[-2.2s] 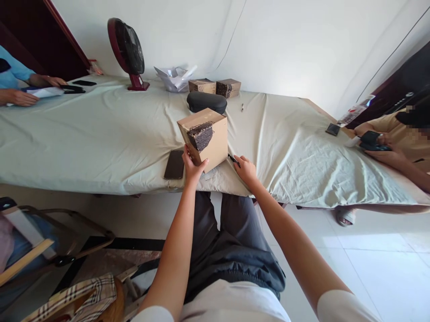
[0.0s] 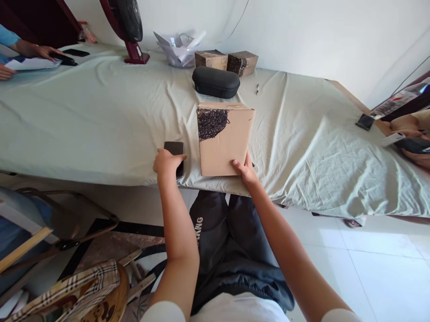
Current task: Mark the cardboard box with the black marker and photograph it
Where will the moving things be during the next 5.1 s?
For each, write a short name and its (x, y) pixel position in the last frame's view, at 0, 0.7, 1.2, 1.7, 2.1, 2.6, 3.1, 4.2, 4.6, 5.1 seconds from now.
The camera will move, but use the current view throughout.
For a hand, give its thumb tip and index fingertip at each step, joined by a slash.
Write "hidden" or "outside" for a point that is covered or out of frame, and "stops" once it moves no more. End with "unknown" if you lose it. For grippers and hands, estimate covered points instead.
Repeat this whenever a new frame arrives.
cardboard box with black scribbles: (224, 140) (225, 138) (230, 139) (227, 138) (226, 137) (225, 138) (220, 145) (242, 143) (233, 151) (228, 143)
black smartphone: (174, 157) (179, 156) (189, 140) (186, 141) (173, 153) (178, 151) stops
left hand: (189, 154)/(170, 146) (197, 157)/(174, 143) (215, 145)/(170, 116) (203, 151)/(158, 118) (184, 153)/(158, 142) (193, 143)/(197, 132) (210, 154)/(184, 127) (200, 169)/(197, 140) (207, 163)/(190, 127) (208, 162)/(197, 126)
right hand: (233, 159)/(240, 139) (232, 160)/(243, 137) (233, 162)/(241, 137) (232, 162)/(239, 138) (233, 161)/(240, 137) (240, 157)/(240, 139) (239, 164)/(236, 146) (281, 157)/(274, 142) (281, 150)/(269, 140) (258, 152)/(252, 143)

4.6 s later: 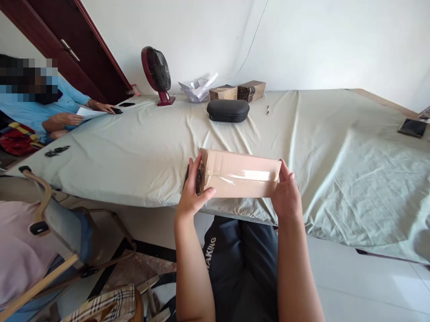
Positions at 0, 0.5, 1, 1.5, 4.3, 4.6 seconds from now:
cardboard box with black scribbles: (241, 174) (235, 167) (239, 166) (247, 178) (237, 176) (241, 173)
left hand: (215, 188)/(200, 156) (216, 187)/(205, 155) (208, 178)/(195, 160) (213, 204)/(194, 159) (212, 183)/(205, 154) (209, 191)/(209, 158)
right hand: (293, 172)/(280, 161) (268, 174)/(262, 165) (272, 182)/(269, 162) (276, 196)/(276, 170) unknown

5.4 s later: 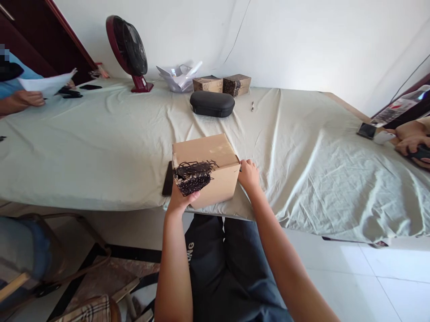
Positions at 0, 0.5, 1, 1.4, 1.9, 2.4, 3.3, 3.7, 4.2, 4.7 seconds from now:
cardboard box with black scribbles: (206, 169) (212, 168) (211, 167) (222, 160) (222, 158) (217, 159) (211, 157) (203, 155) stops
black marker: hidden hidden hidden hidden (272, 163) (209, 119) (275, 152) (241, 171) (238, 164) hidden
left hand: (199, 192)/(189, 168) (203, 191)/(195, 170) (178, 191)/(189, 166) (208, 198)/(188, 161) (208, 195)/(190, 160) (209, 194)/(190, 159) (204, 191)/(183, 160) stops
right hand: (237, 168)/(238, 167) (236, 165)/(235, 165) (228, 170)/(229, 160) (238, 170)/(237, 166) (264, 163)/(264, 160) (209, 138)/(214, 142) (272, 149)/(271, 142) (243, 177)/(240, 170) (240, 167)/(235, 162) (230, 158)/(230, 157)

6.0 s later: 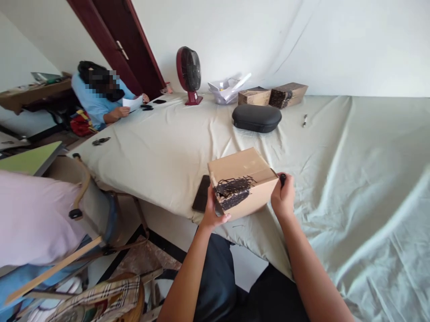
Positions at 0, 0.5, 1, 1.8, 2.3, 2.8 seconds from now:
black marker: (282, 179) (288, 183) (286, 190) (284, 199) stops
right hand: (277, 178)/(277, 176) (282, 178)/(283, 175) (270, 184)/(267, 172) (285, 205)/(284, 197) (304, 246)/(308, 231) (305, 248)/(309, 231)

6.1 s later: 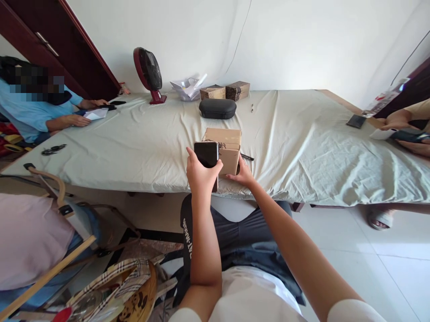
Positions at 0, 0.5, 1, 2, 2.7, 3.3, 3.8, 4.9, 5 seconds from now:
cardboard box with black scribbles: hidden hidden (221, 150) (229, 151) (231, 147) (228, 153) (226, 155) stops
black smartphone: (206, 161) (211, 162) (183, 158) (188, 159) stops
left hand: (218, 161)/(188, 145) (221, 161)/(191, 143) (193, 155)/(174, 147) (218, 142)/(209, 126) (214, 164)/(205, 152) (216, 169)/(209, 163) (206, 167)/(207, 163) (200, 163)/(202, 161) (200, 162)/(202, 161)

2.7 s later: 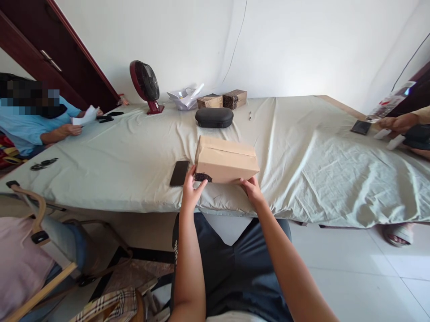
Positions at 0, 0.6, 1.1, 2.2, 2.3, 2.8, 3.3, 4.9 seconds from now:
cardboard box with black scribbles: (226, 160) (223, 166) (221, 168) (218, 169) (218, 168) (218, 168) (225, 166) (225, 187)
left hand: (207, 179)/(197, 166) (210, 184)/(203, 177) (198, 183)/(200, 178) (191, 179)/(196, 174) (191, 178)/(195, 175) (194, 179)/(194, 171) (203, 183)/(196, 174) (202, 206)/(183, 168)
right hand: (241, 179)/(239, 166) (244, 183)/(242, 173) (244, 183)/(241, 174) (244, 180)/(238, 171) (244, 178)/(238, 170) (250, 176)/(240, 169) (259, 167)/(258, 158) (251, 190)/(257, 156)

